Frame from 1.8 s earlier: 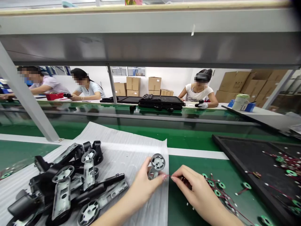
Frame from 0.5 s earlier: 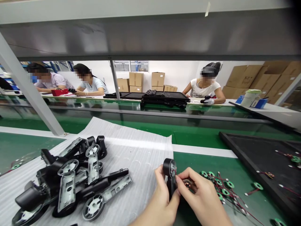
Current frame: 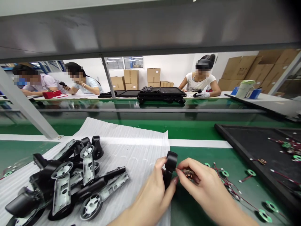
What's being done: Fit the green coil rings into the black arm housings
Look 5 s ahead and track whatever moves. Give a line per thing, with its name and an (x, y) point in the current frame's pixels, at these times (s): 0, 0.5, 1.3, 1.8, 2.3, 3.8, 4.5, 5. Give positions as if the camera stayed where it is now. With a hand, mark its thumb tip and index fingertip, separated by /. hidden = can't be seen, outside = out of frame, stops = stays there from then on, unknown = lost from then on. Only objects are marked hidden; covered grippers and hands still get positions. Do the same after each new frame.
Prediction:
black arm housing: (170, 168) (174, 168) (173, 177) (175, 178) (173, 176) (174, 176) (176, 169) (142, 122)
green coil ring with red wire: (190, 175) (190, 175) hidden hidden hidden (177, 171) (177, 165) (144, 119)
left hand: (173, 179)/(171, 162) (174, 176)/(169, 161) (176, 171)/(175, 165) (181, 177)/(175, 163) (176, 177)/(174, 164) (178, 185)/(171, 158) (178, 178)/(171, 160) (145, 122)/(142, 122)
right hand: (180, 172)/(179, 178) (181, 170)/(178, 175) (180, 172)/(175, 173) (182, 169)/(180, 174) (179, 174)/(177, 179) (178, 171)/(173, 162) (186, 159)/(181, 152) (199, 167)/(201, 169)

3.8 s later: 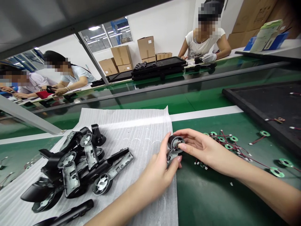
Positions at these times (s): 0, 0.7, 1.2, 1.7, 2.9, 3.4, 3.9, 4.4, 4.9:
black arm housing: (174, 151) (174, 144) (135, 101) (109, 109) stops
green coil ring with red wire: (178, 145) (177, 139) (138, 98) (124, 106) hidden hidden hidden hidden hidden
black arm housing: hidden hidden hidden hidden (167, 139) (159, 140) (154, 139) (165, 154) (170, 158)
green coil ring with red wire: hidden hidden hidden hidden hidden (206, 142) (198, 150) (199, 152) hidden
left hand: (180, 157)/(171, 134) (179, 151)/(171, 136) (140, 102)/(137, 103) (103, 127)/(95, 131) (177, 140)/(166, 140) (175, 145)/(163, 138) (171, 137)/(158, 134) (157, 133)/(168, 140) (154, 134)/(178, 140)
right hand: (179, 144)/(173, 137) (187, 131)/(181, 125) (202, 136)/(204, 138) (193, 137)/(189, 138) (194, 129)/(192, 126) (189, 143)/(182, 145) (183, 148)/(181, 151) (186, 149)/(183, 152) (185, 154)/(180, 157)

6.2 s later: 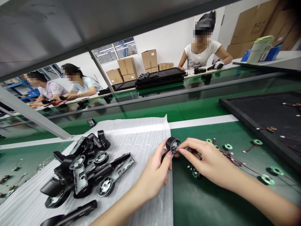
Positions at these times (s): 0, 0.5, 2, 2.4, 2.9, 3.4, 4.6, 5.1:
black arm housing: (170, 149) (170, 151) (168, 151) (169, 151) (172, 153) (172, 152) (110, 119) (99, 119)
green coil ring with red wire: (195, 153) (197, 156) (177, 151) (176, 152) (177, 149) (177, 149) (121, 116) hidden
left hand: (171, 151)/(171, 141) (172, 154)/(172, 142) (165, 157)/(171, 144) (165, 159)/(172, 143) (178, 158)/(177, 146) (178, 158)/(176, 144) (118, 114)/(115, 113) (110, 134)/(108, 132)
right hand: (182, 150)/(178, 156) (179, 151)/(176, 157) (180, 155)/(172, 148) (179, 155)/(178, 154) (179, 150)/(185, 150) (177, 150)/(175, 143) unknown

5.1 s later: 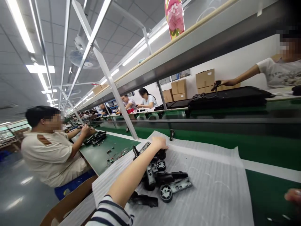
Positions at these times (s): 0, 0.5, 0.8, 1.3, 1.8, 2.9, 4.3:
black arm housing: (161, 153) (192, 140) (253, 178) (249, 178) (240, 174) (267, 203) (257, 192)
green coil ring with red wire: hidden hidden outside outside outside (298, 225) (296, 213)
left hand: (168, 144)/(165, 141) (185, 129)/(186, 127) (237, 166)/(236, 168) (253, 196)/(243, 183) (252, 189)/(234, 175) (237, 178)/(266, 204) (248, 204)/(252, 188)

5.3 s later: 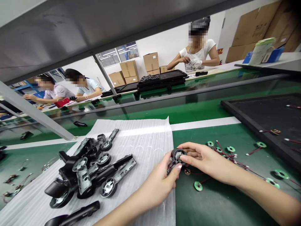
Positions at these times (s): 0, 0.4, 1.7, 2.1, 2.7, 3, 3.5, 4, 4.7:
black arm housing: (175, 161) (177, 162) (113, 114) (99, 115) stops
black arm housing: hidden hidden hidden (111, 138) (145, 166) (147, 157) (152, 144) (160, 156) (161, 160)
green coil ring with red wire: hidden hidden hidden hidden hidden (188, 153) (185, 155) (184, 159) (186, 166)
left hand: (182, 164)/(182, 154) (184, 168)/(183, 155) (127, 112)/(125, 111) (113, 135)/(111, 134) (139, 159)/(151, 152) (157, 160)/(149, 144) (161, 154)/(158, 154) (173, 179)/(167, 173) (173, 181)/(167, 174)

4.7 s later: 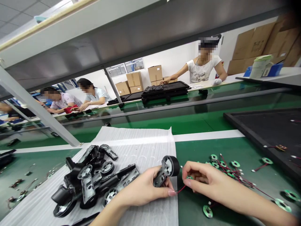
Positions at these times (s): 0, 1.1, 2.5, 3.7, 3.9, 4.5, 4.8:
black arm housing: (165, 171) (167, 164) (173, 170) stops
green coil ring with red wire: (190, 179) (194, 181) (194, 168) (191, 171) hidden hidden hidden
left hand: (177, 194)/(171, 187) (168, 168)/(169, 176) (174, 170)/(171, 165) (180, 174)/(177, 171) (179, 173)/(177, 172) (179, 173)/(176, 171) (177, 172)/(176, 172)
right hand: (184, 181)/(184, 185) (185, 179)/(183, 186) (186, 168)/(183, 169) (185, 169)/(184, 174) (183, 171)/(182, 177) (183, 169)/(180, 173) (183, 171)/(177, 173)

